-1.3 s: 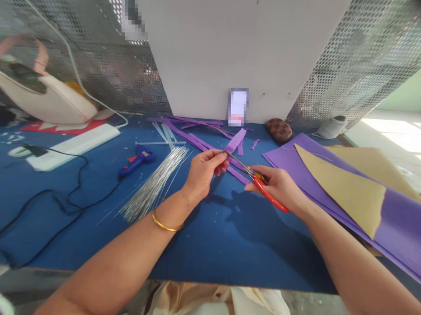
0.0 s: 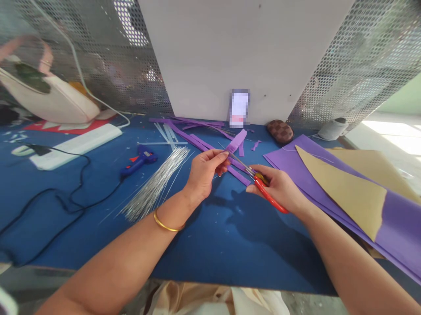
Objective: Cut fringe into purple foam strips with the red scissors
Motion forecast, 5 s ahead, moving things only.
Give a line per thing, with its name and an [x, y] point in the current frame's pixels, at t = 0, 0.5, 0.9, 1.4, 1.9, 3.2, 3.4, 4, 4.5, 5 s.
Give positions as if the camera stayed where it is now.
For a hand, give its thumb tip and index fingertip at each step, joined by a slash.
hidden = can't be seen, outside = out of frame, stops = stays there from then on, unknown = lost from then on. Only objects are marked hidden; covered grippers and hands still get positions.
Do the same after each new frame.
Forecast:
right hand: [245, 190]/[246, 171] [244, 189]/[246, 171] [245, 190]/[245, 173] [246, 189]/[247, 174] [246, 190]/[245, 177] [245, 189]/[248, 179] [245, 188]/[249, 180] [246, 190]/[246, 177] [247, 189]/[247, 176] [244, 188]/[247, 171]

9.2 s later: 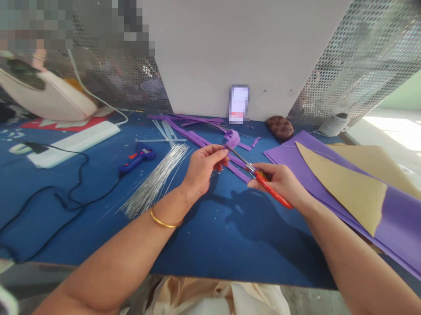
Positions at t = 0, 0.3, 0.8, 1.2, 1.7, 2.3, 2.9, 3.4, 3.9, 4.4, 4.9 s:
red-handled scissors: [259, 177] [259, 177] [257, 176] [256, 176] [258, 177] [257, 176] [257, 176] [255, 176] [256, 176] [255, 177] [251, 184]
fringed purple foam strip: [234, 141] [234, 141] [234, 140] [234, 139] [234, 140] [234, 139] [234, 140] [235, 139] [234, 138] [233, 138] [224, 145]
right hand: [247, 186]/[247, 175] [247, 186]/[247, 173] [245, 186]/[246, 170] [244, 187]/[245, 169] [245, 187]/[245, 172] [246, 187]/[246, 173] [245, 186]/[245, 172] [244, 187]/[242, 174] [244, 187]/[245, 171] [244, 185]/[246, 173] [242, 196]/[243, 179]

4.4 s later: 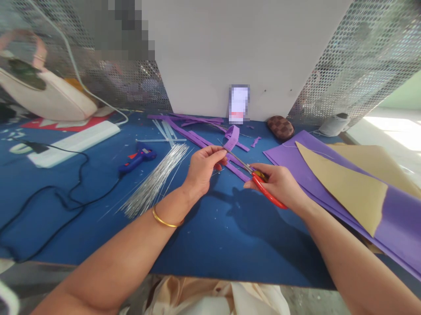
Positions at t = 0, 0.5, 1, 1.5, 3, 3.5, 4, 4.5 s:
red-handled scissors: [255, 177] [251, 184] [250, 193] [249, 192] stops
fringed purple foam strip: [233, 138] [223, 145] [214, 140] [204, 139] [197, 115] [208, 122] [210, 110] [211, 116]
left hand: [227, 152]/[227, 153] [228, 150]/[228, 156] [220, 155]/[221, 148] [217, 149]/[211, 154] [188, 85]/[187, 88] [203, 122]/[202, 117] [207, 112]/[205, 108] [209, 120]/[209, 118]
right hand: [244, 185]/[246, 173] [242, 196]/[243, 179] [247, 214]/[241, 178] [248, 215]/[244, 181] [252, 201]/[241, 177] stops

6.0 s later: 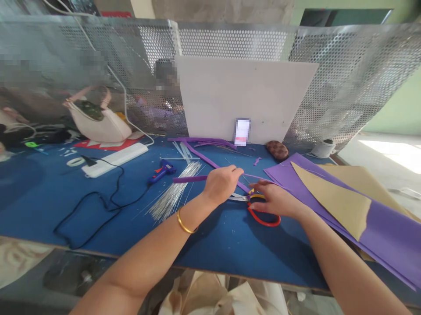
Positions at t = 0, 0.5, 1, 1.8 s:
plain purple foam strip: [234, 174] [253, 175] [239, 179] [230, 180]
left hand: [238, 175]/[242, 176] [244, 184]/[250, 177] [237, 173]/[240, 173] [239, 180]/[242, 183]
right hand: [252, 206]/[248, 191] [263, 173]/[262, 179] [247, 191]/[247, 189] [254, 161]/[255, 158]

